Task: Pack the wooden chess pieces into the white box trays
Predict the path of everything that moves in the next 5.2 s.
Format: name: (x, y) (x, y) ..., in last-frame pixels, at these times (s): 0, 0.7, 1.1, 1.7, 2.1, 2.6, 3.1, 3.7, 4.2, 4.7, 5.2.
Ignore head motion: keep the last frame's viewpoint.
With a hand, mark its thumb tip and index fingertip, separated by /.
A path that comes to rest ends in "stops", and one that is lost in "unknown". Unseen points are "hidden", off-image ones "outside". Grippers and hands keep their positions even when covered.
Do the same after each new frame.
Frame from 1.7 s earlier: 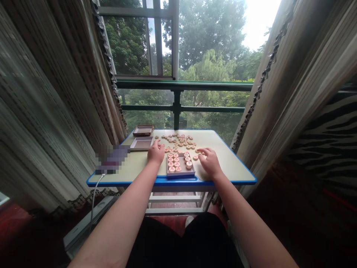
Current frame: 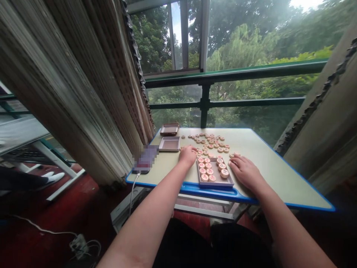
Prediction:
left hand: (192, 152)/(197, 148) (202, 143)/(203, 144) (205, 146)/(202, 150) (205, 147)/(204, 153) (205, 147)/(206, 151) (205, 150)/(209, 150) (204, 148)/(205, 149) (202, 148)/(204, 150) (198, 148)/(203, 149) (191, 148)/(200, 145) (195, 146)/(201, 145)

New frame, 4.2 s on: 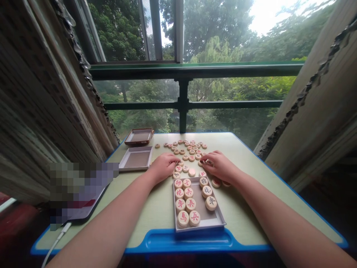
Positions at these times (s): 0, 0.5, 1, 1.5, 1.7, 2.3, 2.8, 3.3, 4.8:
left hand: (174, 162)/(181, 162) (166, 162)/(178, 157) (171, 160)/(179, 156) (173, 162)/(182, 152) (173, 166)/(183, 159) (181, 164)/(182, 162) (179, 163)/(182, 162) (180, 164)/(184, 164) (180, 164)/(181, 154)
right hand: (203, 164)/(200, 163) (211, 162)/(205, 161) (201, 161)/(197, 154) (198, 162)/(195, 154) (199, 163)/(195, 161) (199, 165)/(195, 161) (201, 165)/(198, 165) (202, 159)/(197, 152) (216, 157)/(215, 158)

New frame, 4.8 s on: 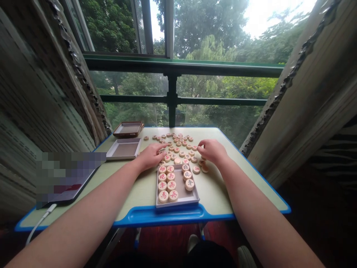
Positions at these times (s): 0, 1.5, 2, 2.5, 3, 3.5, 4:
round wooden chess piece with black horse character: (200, 147) (195, 186) (194, 185) (194, 186) (193, 188) stops
left hand: (166, 153)/(168, 145) (154, 164)/(158, 162) (155, 164)/(157, 162) (157, 165)/(159, 165) (157, 165)/(160, 166) (157, 167)/(160, 169) (145, 163)/(149, 159)
right hand: (199, 147)/(198, 148) (195, 197)/(197, 192) (194, 197)/(196, 190) (194, 198)/(196, 192) (196, 202)/(194, 192) (197, 201)/(195, 199) (196, 152)/(189, 152)

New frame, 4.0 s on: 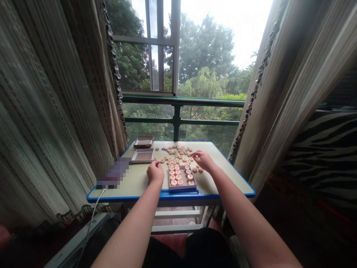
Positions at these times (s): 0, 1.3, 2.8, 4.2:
round wooden chess piece with black horse character: hidden (177, 157) (190, 181) (192, 183)
left hand: (159, 164)/(161, 162) (161, 163)/(163, 162) (165, 163)/(165, 165) (167, 165)/(169, 165)
right hand: (194, 157)/(189, 157) (178, 157)/(175, 156) (191, 183)/(190, 182) (193, 152)/(190, 152)

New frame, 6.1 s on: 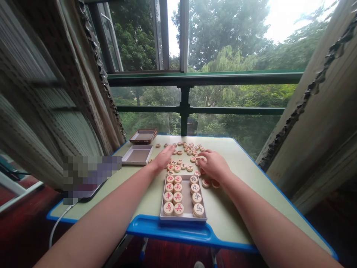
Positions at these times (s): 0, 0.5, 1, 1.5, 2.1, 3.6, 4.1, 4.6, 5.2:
round wooden chess piece with black advisor character: hidden hidden hidden hidden hidden (170, 155) (180, 151) (187, 153) (201, 147)
left hand: (174, 146)/(177, 146) (165, 140)/(173, 140) (176, 149)/(176, 146) (177, 149)/(178, 158) (147, 135)/(161, 133) (173, 157)/(174, 156) (182, 153)/(180, 150) (190, 157)/(188, 153) (166, 150)/(168, 157)
right hand: (200, 159)/(198, 157) (202, 158)/(202, 162) (208, 157)/(211, 162) (210, 156)/(209, 160) (201, 153)/(198, 153) (205, 150)/(202, 156) (197, 154)/(195, 151) (190, 161)/(187, 156) (202, 148)/(203, 145)

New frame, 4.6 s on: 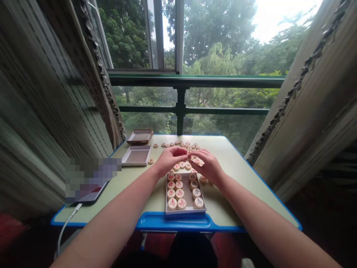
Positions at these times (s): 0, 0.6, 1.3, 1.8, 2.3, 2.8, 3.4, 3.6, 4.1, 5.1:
round wooden chess piece with black advisor character: (187, 154) (197, 149) (205, 150) (199, 155) (187, 171) (185, 176) (186, 178) stops
left hand: (190, 158)/(188, 153) (167, 152)/(168, 158) (165, 148)/(167, 156) (166, 147)/(169, 156) (163, 147)/(165, 156) (167, 149)/(168, 157) (167, 147)/(168, 156) (167, 147)/(168, 156) (165, 146)/(166, 154) (164, 145)/(166, 153)
right hand: (190, 161)/(187, 157) (199, 148)/(200, 145) (203, 147)/(204, 146) (197, 155)/(196, 152) (190, 174)/(183, 169) (189, 178)/(184, 174) (188, 176)/(185, 175) (186, 177)/(185, 176) (185, 178)/(185, 178) (194, 152)/(192, 153)

